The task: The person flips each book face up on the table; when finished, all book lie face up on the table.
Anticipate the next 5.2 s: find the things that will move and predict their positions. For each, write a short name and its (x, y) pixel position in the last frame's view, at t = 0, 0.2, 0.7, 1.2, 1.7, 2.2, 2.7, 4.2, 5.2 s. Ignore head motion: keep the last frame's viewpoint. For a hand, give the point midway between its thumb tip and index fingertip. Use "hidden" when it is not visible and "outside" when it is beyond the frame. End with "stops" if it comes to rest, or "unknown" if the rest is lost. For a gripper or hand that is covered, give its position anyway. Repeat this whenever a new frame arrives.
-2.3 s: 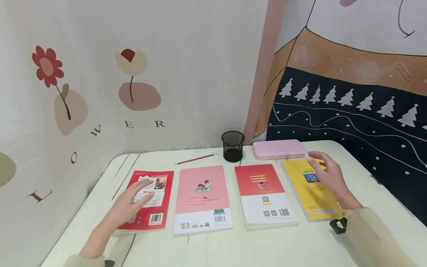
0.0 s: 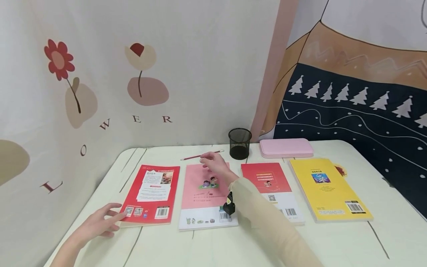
red book with colorful illustrated front: (153, 193) (153, 193) (153, 193) (153, 193) (153, 193) (152, 194) (153, 193) (154, 191) (160, 183)
right hand: (194, 159) (188, 163) (176, 168) (171, 167) (169, 168) (166, 170) (168, 168) (175, 165) (183, 152)

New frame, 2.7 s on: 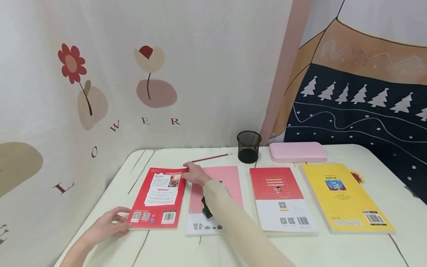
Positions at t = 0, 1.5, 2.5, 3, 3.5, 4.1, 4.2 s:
red book with colorful illustrated front: (160, 196) (162, 194) (167, 186) (168, 184) (169, 181) (171, 177) (171, 177)
left hand: (125, 220) (125, 220) (126, 209) (130, 211) (135, 210) (138, 209) (138, 210)
right hand: (176, 170) (183, 168) (191, 155) (191, 153) (192, 149) (193, 145) (193, 145)

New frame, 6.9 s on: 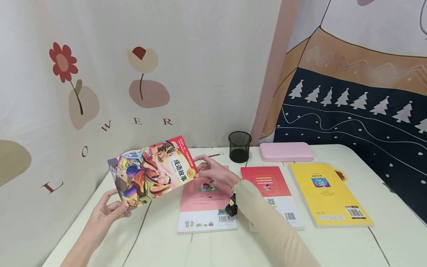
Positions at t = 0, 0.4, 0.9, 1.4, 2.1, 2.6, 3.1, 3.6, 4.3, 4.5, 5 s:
red book with colorful illustrated front: (155, 171) (157, 174) (156, 189) (158, 192) (155, 195) (149, 199) (143, 202) stops
left hand: (118, 198) (119, 197) (109, 191) (114, 204) (112, 217) (106, 225) (102, 230) (102, 231) (106, 222) (115, 210) (143, 203)
right hand: (189, 168) (190, 170) (189, 174) (189, 167) (181, 166) (170, 173) (164, 179) (163, 178) (173, 169) (178, 168) (191, 168)

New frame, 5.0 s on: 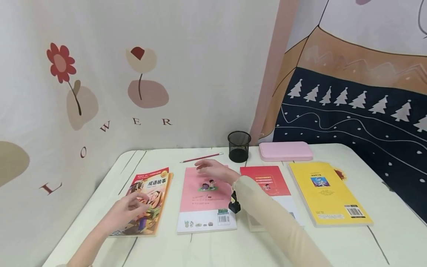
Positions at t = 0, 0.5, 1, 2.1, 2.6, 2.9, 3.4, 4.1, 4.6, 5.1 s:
pink and white book with cartoon children: (207, 197) (207, 197) (207, 197) (207, 197) (207, 196) (207, 195) (206, 193) (207, 191) (207, 186) (208, 184)
left hand: (142, 204) (162, 205) (175, 213) (177, 217) (177, 216) (176, 216) (176, 214) (175, 207) stops
right hand: (190, 168) (205, 167) (215, 165) (217, 166) (220, 164) (220, 162) (221, 160) (224, 159) (225, 150) (224, 146)

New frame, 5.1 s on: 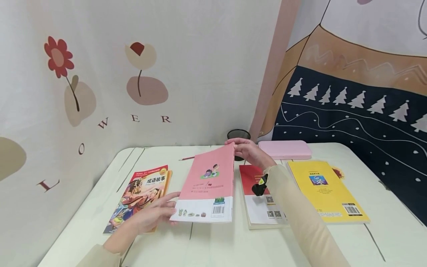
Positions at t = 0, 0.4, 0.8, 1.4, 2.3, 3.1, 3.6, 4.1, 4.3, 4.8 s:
pink and white book with cartoon children: (208, 182) (209, 182) (210, 179) (212, 174) (208, 170) (207, 173) (202, 178) (202, 186) (201, 188) (199, 192)
left hand: (173, 202) (177, 204) (178, 206) (180, 206) (178, 212) (184, 215) (189, 220) (192, 225) (194, 228) (195, 232)
right hand: (224, 144) (225, 142) (225, 140) (229, 137) (227, 135) (221, 130) (209, 133) (207, 140) (203, 143) (198, 152)

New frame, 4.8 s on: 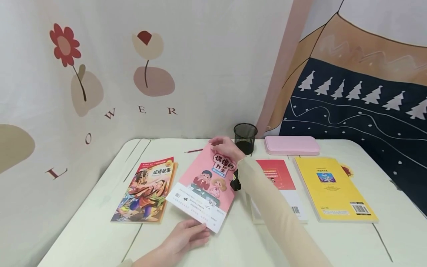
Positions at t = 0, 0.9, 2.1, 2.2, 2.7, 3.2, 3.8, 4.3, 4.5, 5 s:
pink and white book with cartoon children: (205, 186) (206, 194) (209, 195) (209, 195) (209, 195) (209, 195) (210, 196) stops
left hand: (200, 226) (203, 235) (178, 202) (173, 202) (164, 204) (165, 209) (166, 215) (167, 222) stops
right hand: (204, 146) (203, 153) (226, 163) (228, 164) (233, 169) (234, 172) (231, 171) (226, 169) (224, 170) (229, 167)

